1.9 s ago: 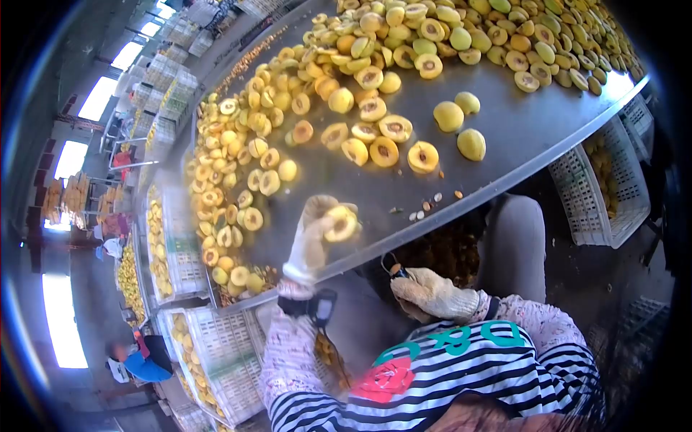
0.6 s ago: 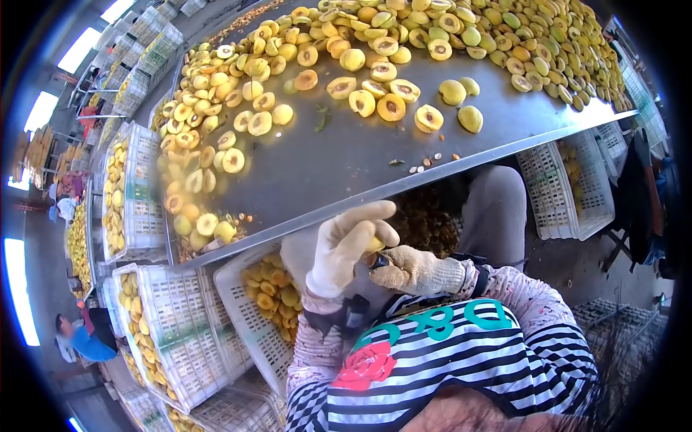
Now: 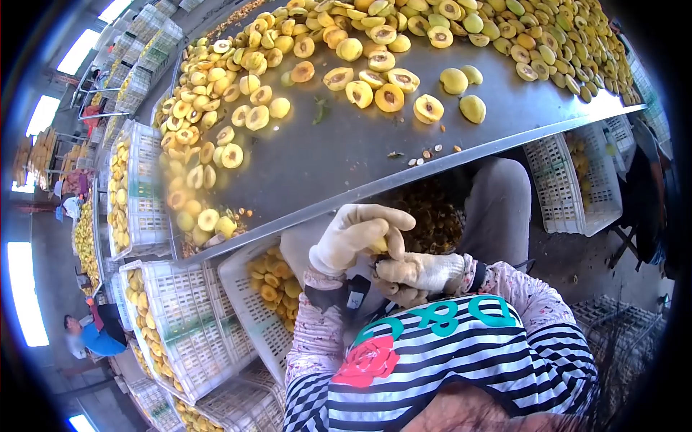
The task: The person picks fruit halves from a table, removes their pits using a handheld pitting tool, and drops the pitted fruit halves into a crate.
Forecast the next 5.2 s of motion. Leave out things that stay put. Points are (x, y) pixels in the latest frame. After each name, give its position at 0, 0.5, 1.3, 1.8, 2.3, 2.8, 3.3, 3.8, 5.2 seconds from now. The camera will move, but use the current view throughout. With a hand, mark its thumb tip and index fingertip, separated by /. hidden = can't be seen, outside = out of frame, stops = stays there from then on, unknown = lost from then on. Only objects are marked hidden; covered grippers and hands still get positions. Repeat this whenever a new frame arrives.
metal loop pitting tool: (381, 259) (375, 240) (432, 184) (389, 220) (378, 230) (390, 232) (365, 248) (370, 246) (377, 230)
yellow peach half: (377, 244) (300, 257) hidden hidden hidden hidden hidden hidden hidden
yellow peach half: (359, 93) (359, 93) (376, 138) (379, 202) (369, 208) (385, 210) (355, 228) (282, 260) hidden
yellow peach half: (337, 79) (337, 79) (358, 90) (339, 133) (339, 133) (339, 133) (339, 133) (339, 133) (361, 216)
orange-yellow peach half: (389, 98) (389, 98) (411, 117) (409, 127) stops
yellow peach half: (371, 79) (371, 79) (389, 90) stops
oval peach half with pit: (403, 80) (403, 80) (432, 82) (427, 86) stops
left hand: (379, 223)/(404, 217) (302, 241)/(305, 231) (385, 137)/(383, 122) (356, 185)/(375, 182) (350, 198)/(369, 193) (367, 197)/(390, 192) (322, 198)/(352, 217) (286, 248)/(287, 241) (338, 207)/(351, 198)
right hand: (378, 267)/(399, 287) (376, 252)/(389, 272) (428, 198)/(429, 217) (381, 230)/(380, 244) (369, 243)/(371, 260) (382, 246)/(399, 268) (380, 233)/(390, 274) (375, 253)/(391, 274) (369, 240)/(371, 245)

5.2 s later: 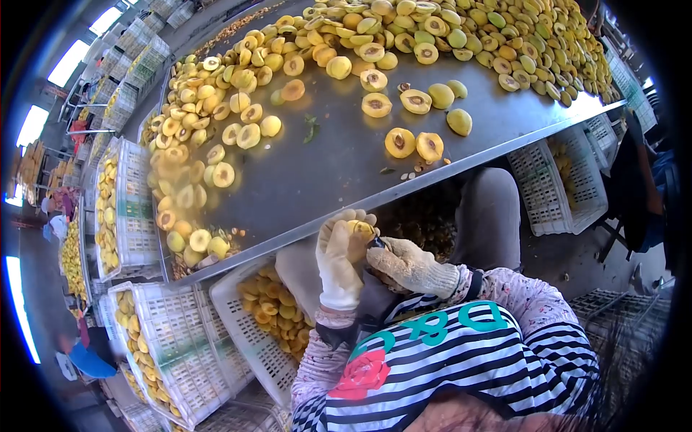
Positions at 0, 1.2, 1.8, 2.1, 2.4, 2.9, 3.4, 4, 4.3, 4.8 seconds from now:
metal loop pitting tool: (376, 243) (390, 252) (381, 256) (363, 269) (362, 278) (399, 211) (434, 206) (381, 247) (373, 255) (382, 254)
yellow peach half: (360, 230) (382, 231) (374, 233) (352, 255) (342, 235) hidden hidden hidden hidden hidden
orange-yellow peach half: (400, 143) (400, 143) (400, 143) (400, 143) (400, 143) (400, 143) (399, 183) (374, 231) (365, 236) (374, 235)
left hand: (338, 223)/(350, 213) (360, 210)/(380, 204) (364, 224)/(381, 211) (347, 238)/(370, 223) (321, 217)/(335, 203) (342, 187)/(345, 173) (411, 176)/(406, 162) (365, 204)/(380, 217) (357, 214)/(365, 213) (355, 210)/(368, 190)
right hand: (369, 254)/(370, 259) (380, 264)/(375, 272) (374, 275)/(376, 286) (358, 283)/(363, 287) (374, 271)/(387, 298) (402, 223)/(401, 244) (432, 218)/(431, 234) (376, 258)/(380, 250) (363, 264)/(371, 271) (376, 261)/(388, 282)

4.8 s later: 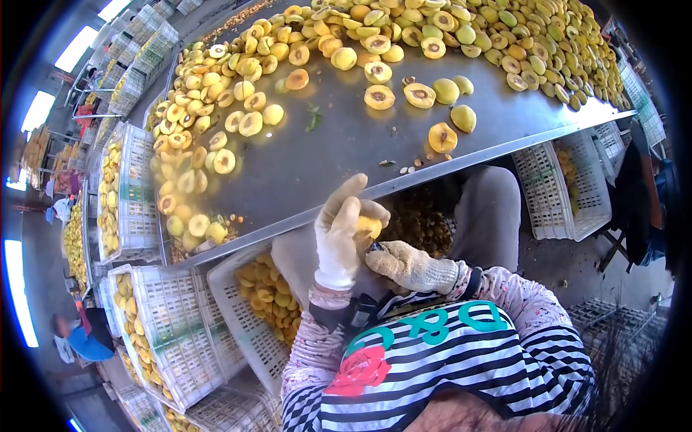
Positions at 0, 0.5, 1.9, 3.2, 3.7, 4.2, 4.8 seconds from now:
metal loop pitting tool: (374, 247) (375, 281) (392, 235) (393, 232) (395, 233) (382, 233) (387, 244)
orange-yellow peach half: (368, 228) (355, 241) hidden hidden hidden hidden hidden
orange-yellow peach half: (442, 137) (442, 137) (366, 215) (389, 212) (394, 218) (379, 213) (388, 226)
left hand: (349, 201)/(363, 182) (346, 208)/(365, 194) (357, 207)/(366, 193) (362, 195)/(375, 170) (378, 198)/(391, 176) (364, 206)/(376, 185) (390, 201)/(416, 202)
right hand: (368, 254)/(379, 275) (378, 294)/(402, 302) (380, 244)/(377, 240) (382, 245)/(370, 233) (384, 250)/(374, 248) (372, 247)/(359, 253) (384, 252)/(403, 276)

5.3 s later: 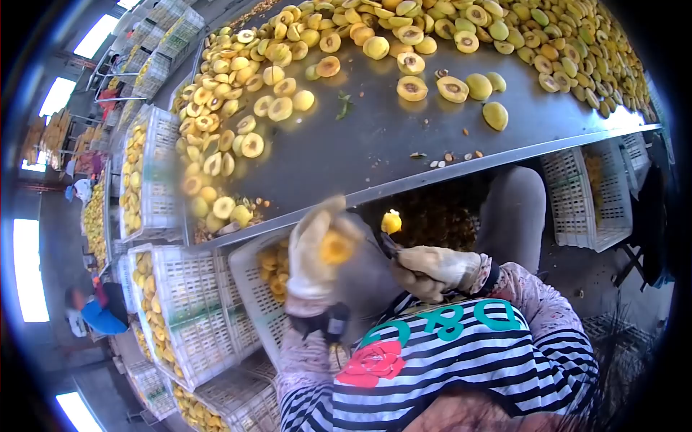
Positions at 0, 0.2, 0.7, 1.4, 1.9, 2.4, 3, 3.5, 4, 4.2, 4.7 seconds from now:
metal loop pitting tool: (389, 246) (385, 236) (404, 207) (404, 214) (397, 234) (418, 237) (383, 263) (392, 239) (393, 216) (386, 222) (417, 228)
orange-yellow peach half: (336, 247) (301, 277) hidden hidden hidden hidden hidden hidden hidden hidden hidden
pale yellow peach half: (252, 146) (252, 146) (263, 145) (378, 214) (386, 216) (418, 223) (371, 227) hidden hidden hidden hidden
yellow peach half: (227, 164) (227, 164) (227, 164) (227, 164) (227, 164) (227, 164) (227, 164) (227, 164) (264, 156) (357, 183) (414, 210)
pale greenish-yellow peach half: hidden hidden hidden (241, 143) (241, 143) (241, 143) (241, 143) (241, 143) (259, 129) (275, 132) (275, 132)
left hand: (335, 219)/(351, 208) (275, 206)/(281, 195) (269, 150)/(264, 137) (368, 194)/(379, 184) (363, 194)/(388, 197) (407, 187)/(424, 213) (353, 192)/(386, 214) (225, 185)/(236, 184) (270, 158)/(266, 149) (355, 183)/(349, 171) (392, 191)/(402, 190)
right hand: (400, 254)/(413, 280) (389, 249)/(402, 272) (404, 222)/(413, 240) (399, 225)/(396, 245) (383, 244)/(390, 242) (416, 245)/(434, 266) (383, 264)/(395, 284) (397, 251)/(400, 263) (394, 229)/(403, 242) (390, 233)/(389, 246) (407, 237)/(404, 251)

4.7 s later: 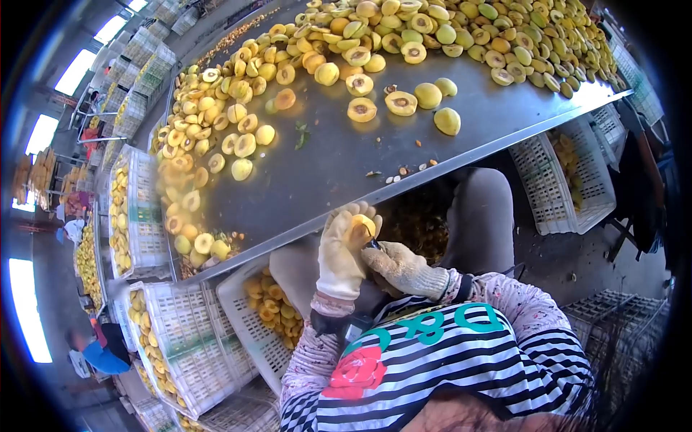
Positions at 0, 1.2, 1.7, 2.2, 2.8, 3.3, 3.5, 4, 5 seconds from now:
metal loop pitting tool: (374, 244) (351, 261) (353, 271) (360, 236) (358, 256) (352, 252) (362, 253) (368, 253) (334, 276)
yellow peach half: (362, 228) (343, 241) hidden hidden hidden hidden hidden hidden hidden
pale greenish-yellow peach half: (241, 168) (241, 168) (241, 168) (268, 176) (333, 236) (335, 233) (347, 231) (356, 233) (321, 259)
left hand: (343, 213)/(353, 211) (324, 222)/(340, 214) (239, 242)/(243, 238) (272, 176)/(267, 168) (313, 221)/(323, 216) (318, 217)/(337, 215) (331, 222)/(351, 216) (328, 227)/(357, 216) (307, 236)/(333, 245)
right hand: (362, 253)/(367, 267) (352, 257)/(363, 281) (351, 279)/(369, 292) (364, 247)/(373, 262) (351, 261)/(360, 282) (339, 264)/(351, 276) (350, 266)/(355, 279) (355, 266)/(354, 273) (343, 270)/(359, 299)

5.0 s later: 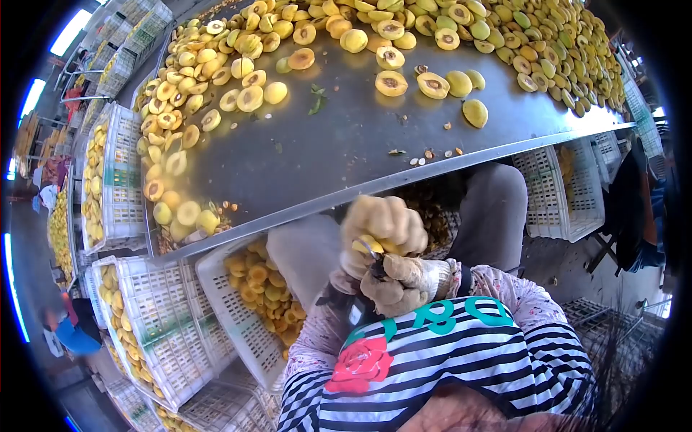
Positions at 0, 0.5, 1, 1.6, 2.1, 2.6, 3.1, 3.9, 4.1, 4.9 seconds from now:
metal loop pitting tool: (377, 265) (391, 235) (434, 202) (413, 210) (385, 236) (387, 236) (396, 247) (403, 264) (421, 273) (430, 106)
yellow peach half: (391, 83) (391, 83) (398, 84) (409, 190) (374, 221) (376, 217) (394, 228) (404, 244) (373, 250) hidden
greenish peach half: (475, 112) (475, 112) (475, 112) (475, 112) (475, 112) (475, 112) (475, 112) (475, 112) (475, 112) (423, 153)
left hand: (354, 215)/(383, 228) (291, 257)/(288, 251) (400, 88)/(396, 68) (387, 162)/(413, 172) (357, 185)/(389, 210) (360, 205)/(376, 178) (394, 193)/(413, 225) (408, 210)/(426, 240) (384, 233)/(389, 254) (382, 166)/(383, 151)
right hand: (394, 259)/(400, 292) (396, 253)/(401, 268) (438, 216)/(421, 213) (410, 221)/(401, 224) (374, 246)/(373, 239) (385, 245)/(387, 269) (389, 261)/(398, 281) (404, 286)/(405, 303) (432, 288)/(420, 275) (427, 134)/(432, 133)

